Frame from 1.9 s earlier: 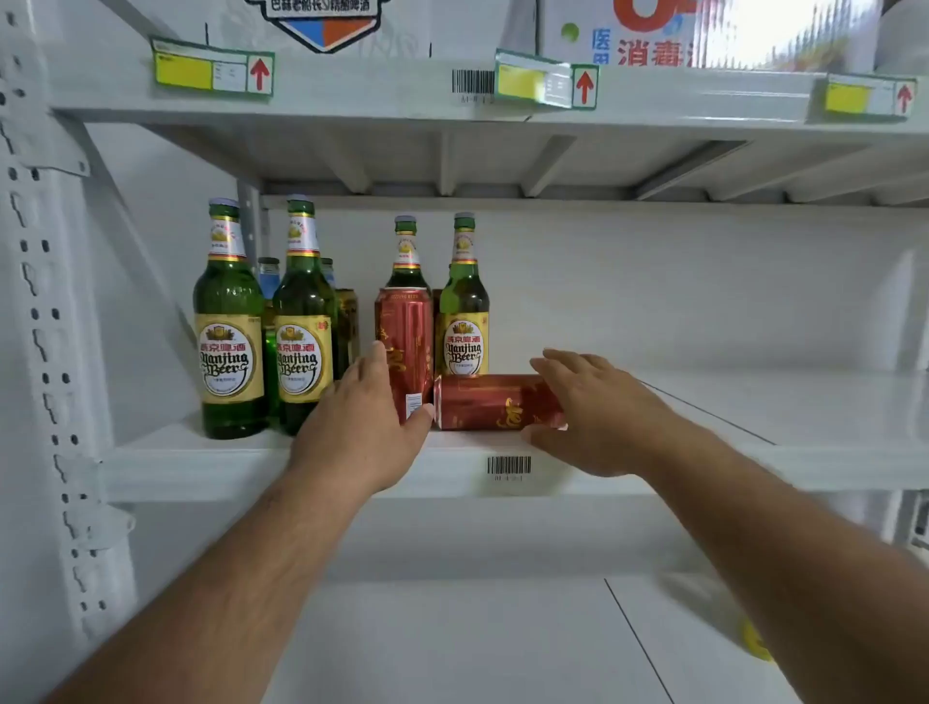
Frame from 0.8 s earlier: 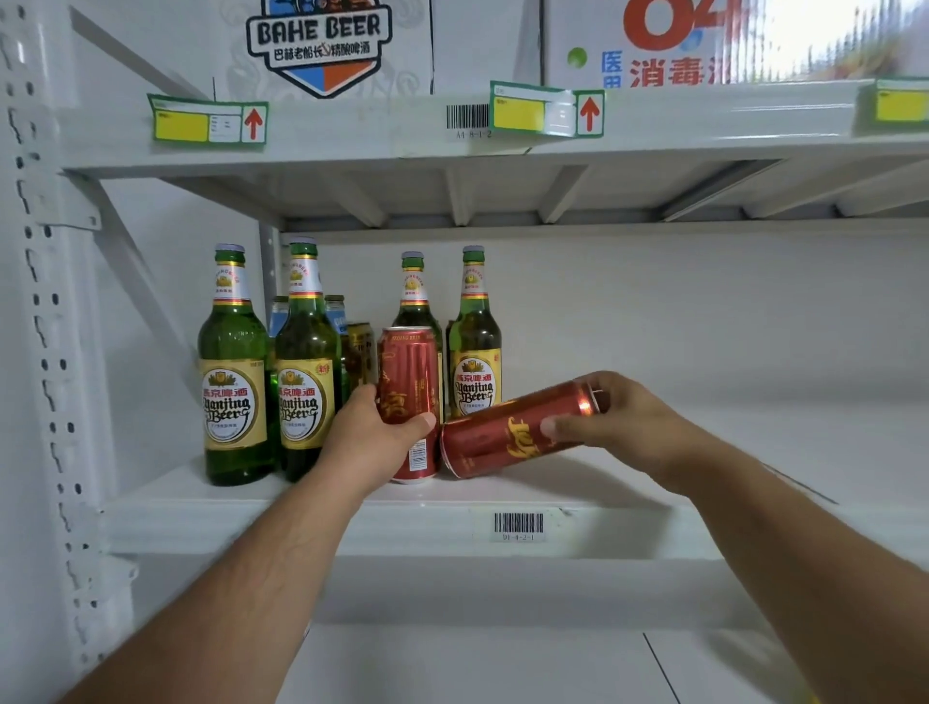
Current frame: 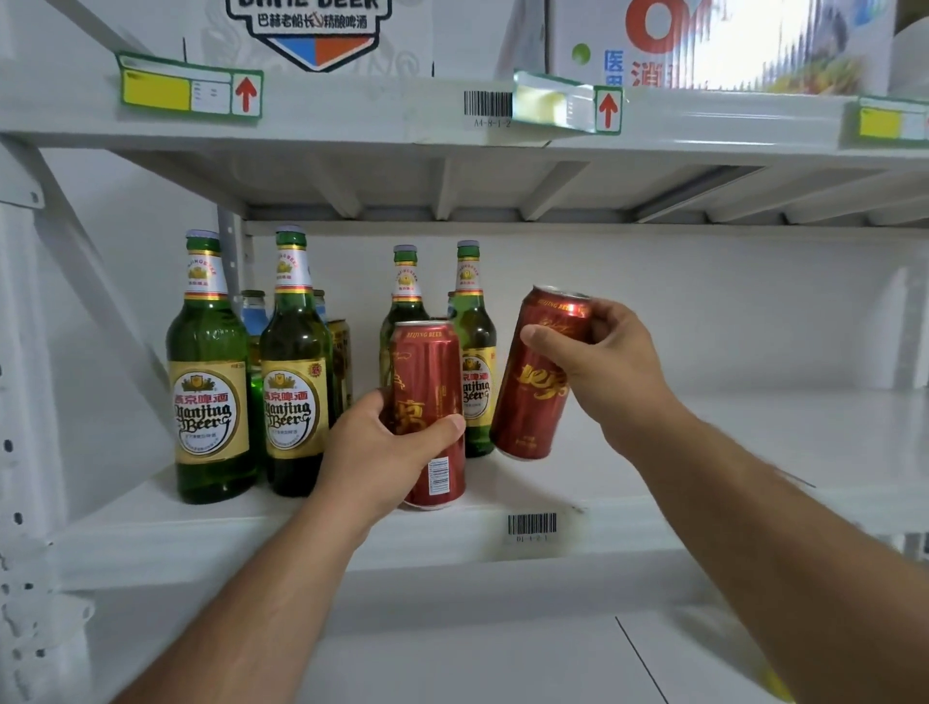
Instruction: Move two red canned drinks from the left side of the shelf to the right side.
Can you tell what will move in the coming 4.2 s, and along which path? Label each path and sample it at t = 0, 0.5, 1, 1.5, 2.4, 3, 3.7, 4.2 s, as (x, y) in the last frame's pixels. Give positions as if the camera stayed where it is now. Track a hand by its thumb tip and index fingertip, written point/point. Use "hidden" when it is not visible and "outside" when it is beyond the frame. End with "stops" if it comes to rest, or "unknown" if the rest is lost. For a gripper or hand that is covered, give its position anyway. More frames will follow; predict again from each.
tall red drink can: (428, 414) (558, 405) (866, 397) outside outside outside outside outside
tall red drink can: (541, 373) (695, 362) outside outside outside outside outside outside
left hand: (459, 416)/(427, 391) (589, 411)/(555, 384) (899, 411)/(837, 378) outside outside outside outside outside
right hand: (525, 332)/(567, 303) (667, 313)/(708, 284) outside outside outside outside outside outside

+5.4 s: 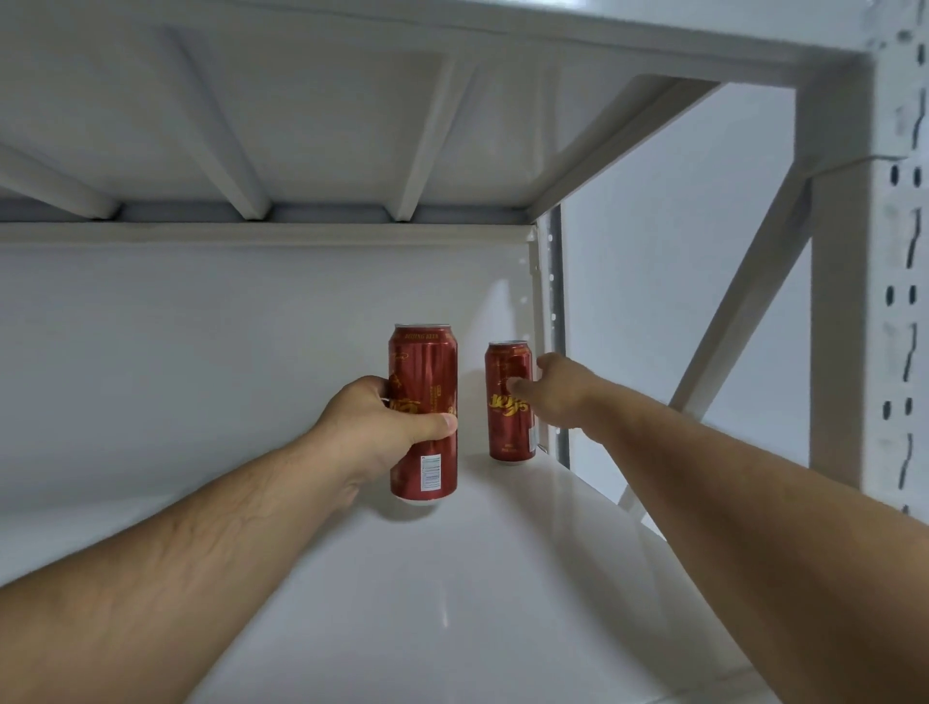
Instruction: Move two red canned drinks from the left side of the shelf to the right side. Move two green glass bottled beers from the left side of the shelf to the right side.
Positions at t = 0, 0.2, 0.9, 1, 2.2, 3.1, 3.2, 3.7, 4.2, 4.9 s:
tall red drink can: (422, 412) (449, 394) (523, 412) (523, 413) (506, 415) stops
left hand: (455, 426)/(430, 404) (481, 408)/(454, 386) (555, 423)/(529, 406) (556, 425)/(526, 407) (476, 465)/(452, 401) outside outside unknown
right hand: (510, 374)/(526, 377) (522, 399)/(537, 380) (577, 452)/(574, 426) (580, 454)/(575, 427) (537, 472)/(533, 442) outside/(84, 529) outside unknown

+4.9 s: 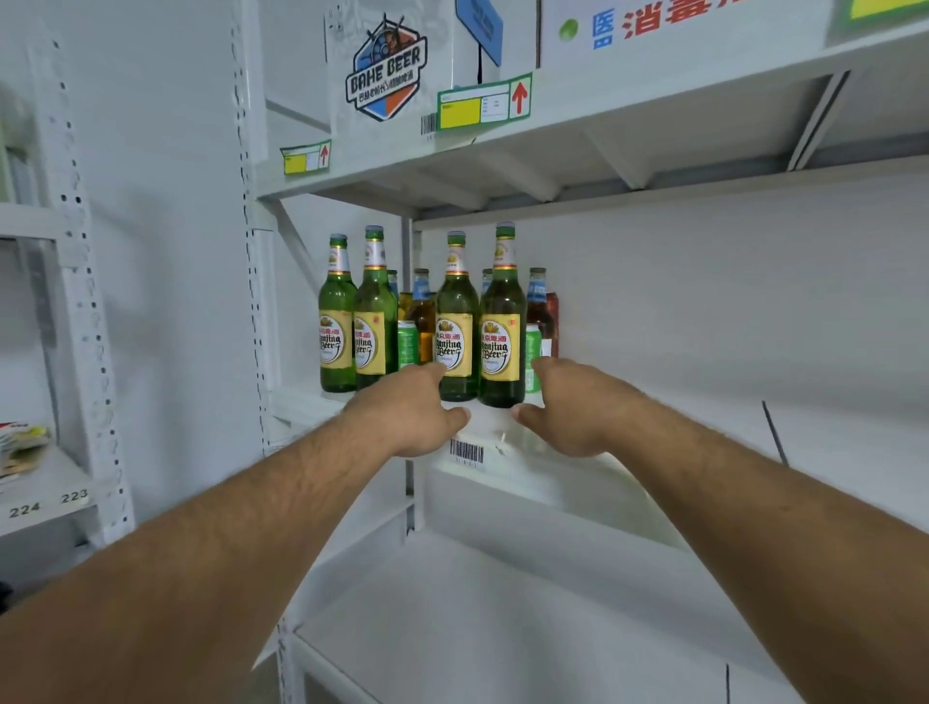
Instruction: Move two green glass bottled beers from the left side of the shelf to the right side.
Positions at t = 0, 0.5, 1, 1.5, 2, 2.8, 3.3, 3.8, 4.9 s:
green glass beer bottle: (456, 322) (456, 322) (456, 322) (453, 322) (453, 323) (497, 332) (661, 342) outside outside
green glass beer bottle: (502, 321) (502, 321) (502, 321) (501, 321) (507, 323) (603, 302) (876, 304) outside outside
left hand: (470, 404)/(445, 359) (439, 381)/(437, 354) (450, 357)/(440, 338) (468, 350)/(455, 333) (468, 352)/(459, 336) (506, 375)/(508, 350) (687, 406)/(676, 365) outside outside
right hand: (510, 405)/(528, 378) (483, 370)/(494, 359) (476, 325)/(523, 317) (468, 310)/(495, 319) (477, 313)/(504, 316) (541, 287)/(595, 294) (762, 280)/(854, 292) outside outside

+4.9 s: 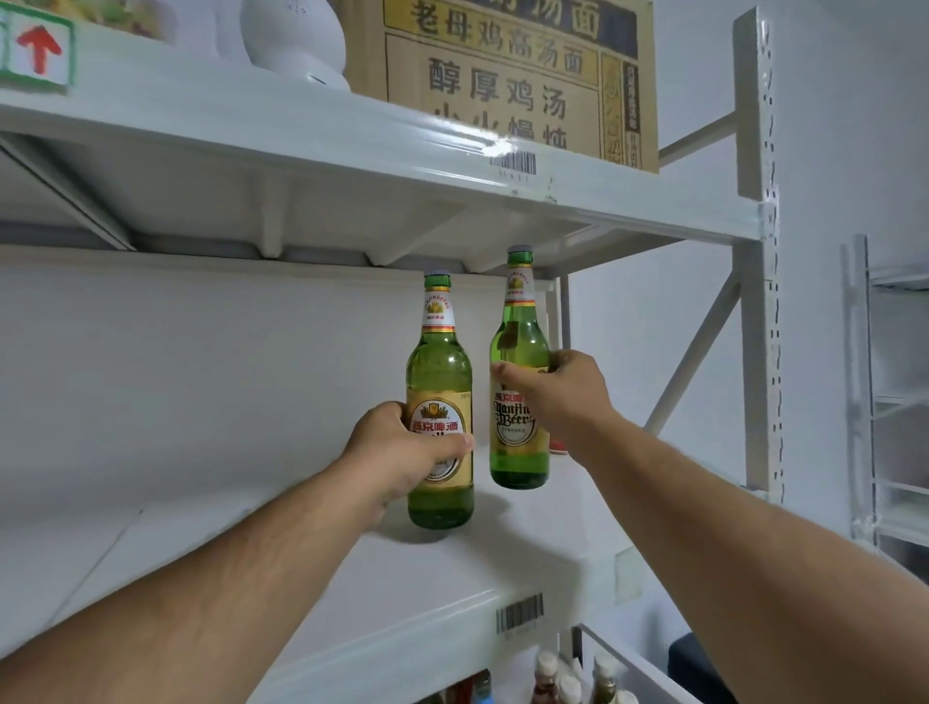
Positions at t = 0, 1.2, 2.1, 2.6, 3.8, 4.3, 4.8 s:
green glass beer bottle: (438, 406) (457, 399) (455, 401) (514, 380) (515, 390) (509, 378) (509, 378)
green glass beer bottle: (520, 373) (500, 383) (491, 371) stops
left hand: (477, 442)/(439, 424) (486, 428)/(455, 413) (482, 435)/(455, 422) (541, 404)/(510, 393) (543, 416)/(505, 404) (450, 448)/(409, 398) outside
right hand: (491, 364)/(520, 366) (486, 383)/(496, 384) (509, 386)/(516, 384) (540, 424)/(552, 420) (552, 435)/(565, 435) (486, 446)/(483, 423) outside/(56, 519)

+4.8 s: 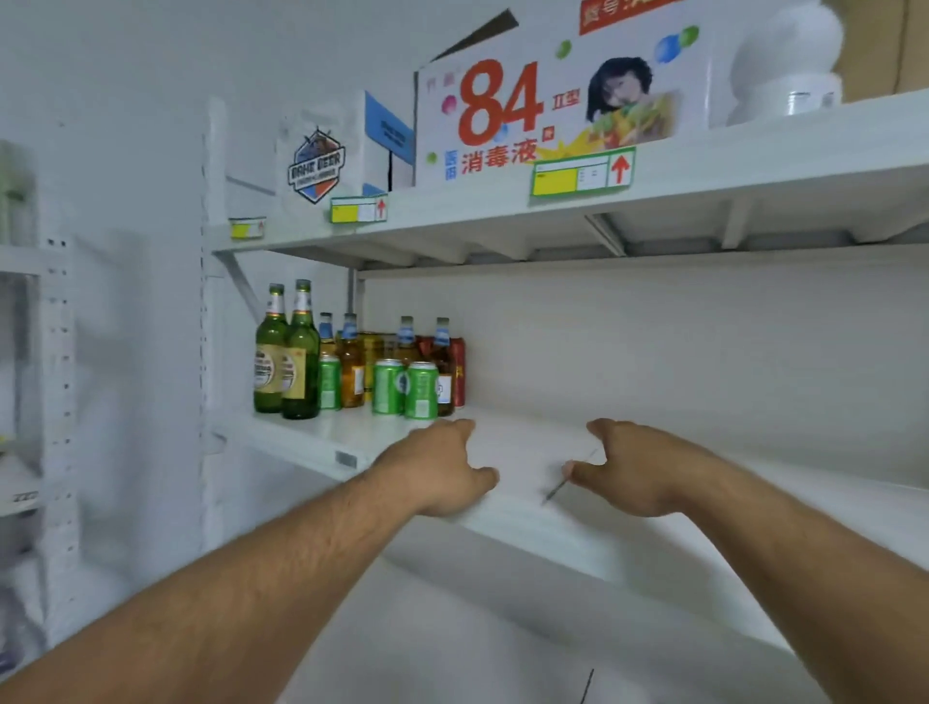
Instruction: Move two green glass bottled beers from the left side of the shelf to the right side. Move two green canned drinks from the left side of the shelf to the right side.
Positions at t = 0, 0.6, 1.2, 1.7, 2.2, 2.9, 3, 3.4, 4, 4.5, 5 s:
short green drink can: (388, 388) (388, 388) (388, 388) (382, 387) (386, 389) (417, 383) (430, 389) (536, 427) (780, 475) (874, 446) (890, 413)
short green drink can: (421, 390) (421, 390) (421, 390) (422, 393) (431, 397) (487, 374) (506, 376) (644, 408) outside outside outside
left hand: (501, 464)/(474, 407) (349, 445)/(327, 404) (375, 402)/(369, 386) (389, 399)/(384, 379) (394, 400)/(388, 385) (425, 398)/(422, 386) (440, 405)/(433, 392) (553, 454)/(543, 431) (822, 509)/(782, 470) (920, 474)/(884, 450) outside/(887, 413)
right hand: (562, 456)/(590, 415) (390, 430)/(426, 405) (390, 398)/(403, 395) (396, 382)/(402, 381) (399, 375)/(422, 382) (447, 347)/(477, 358) (464, 346)/(494, 360) (591, 364)/(626, 384) (899, 408)/outside outside outside

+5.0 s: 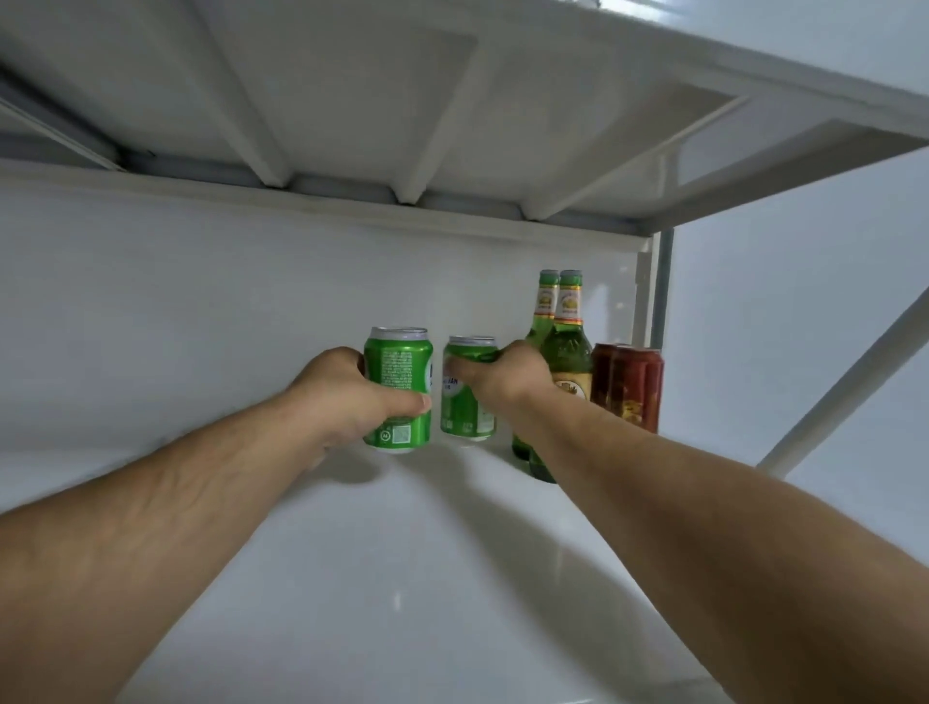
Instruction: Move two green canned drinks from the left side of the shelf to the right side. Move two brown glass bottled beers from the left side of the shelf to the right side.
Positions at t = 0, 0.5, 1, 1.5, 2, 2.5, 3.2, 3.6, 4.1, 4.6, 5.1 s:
short green drink can: (398, 389) (382, 409) (386, 421) (438, 409) (485, 431) (478, 428) (466, 428) (466, 428) hidden hidden hidden
short green drink can: (469, 388) (466, 416) (464, 414) (459, 398) (459, 398) (459, 398) (459, 398) (459, 398) hidden hidden hidden
left hand: (431, 405)/(404, 387) (408, 428)/(384, 408) (409, 445)/(386, 419) (459, 432)/(432, 402) (503, 452)/(474, 425) (494, 451)/(466, 429) (365, 459)/(346, 390) (106, 512)/(77, 423) outside unknown
right hand: (445, 359)/(477, 367) (447, 392)/(471, 402) (446, 395)/(477, 400) (491, 439)/(522, 438) (506, 474)/(517, 471) (506, 475)/(529, 476) (422, 482)/(450, 449) (134, 495)/(206, 423) outside unknown

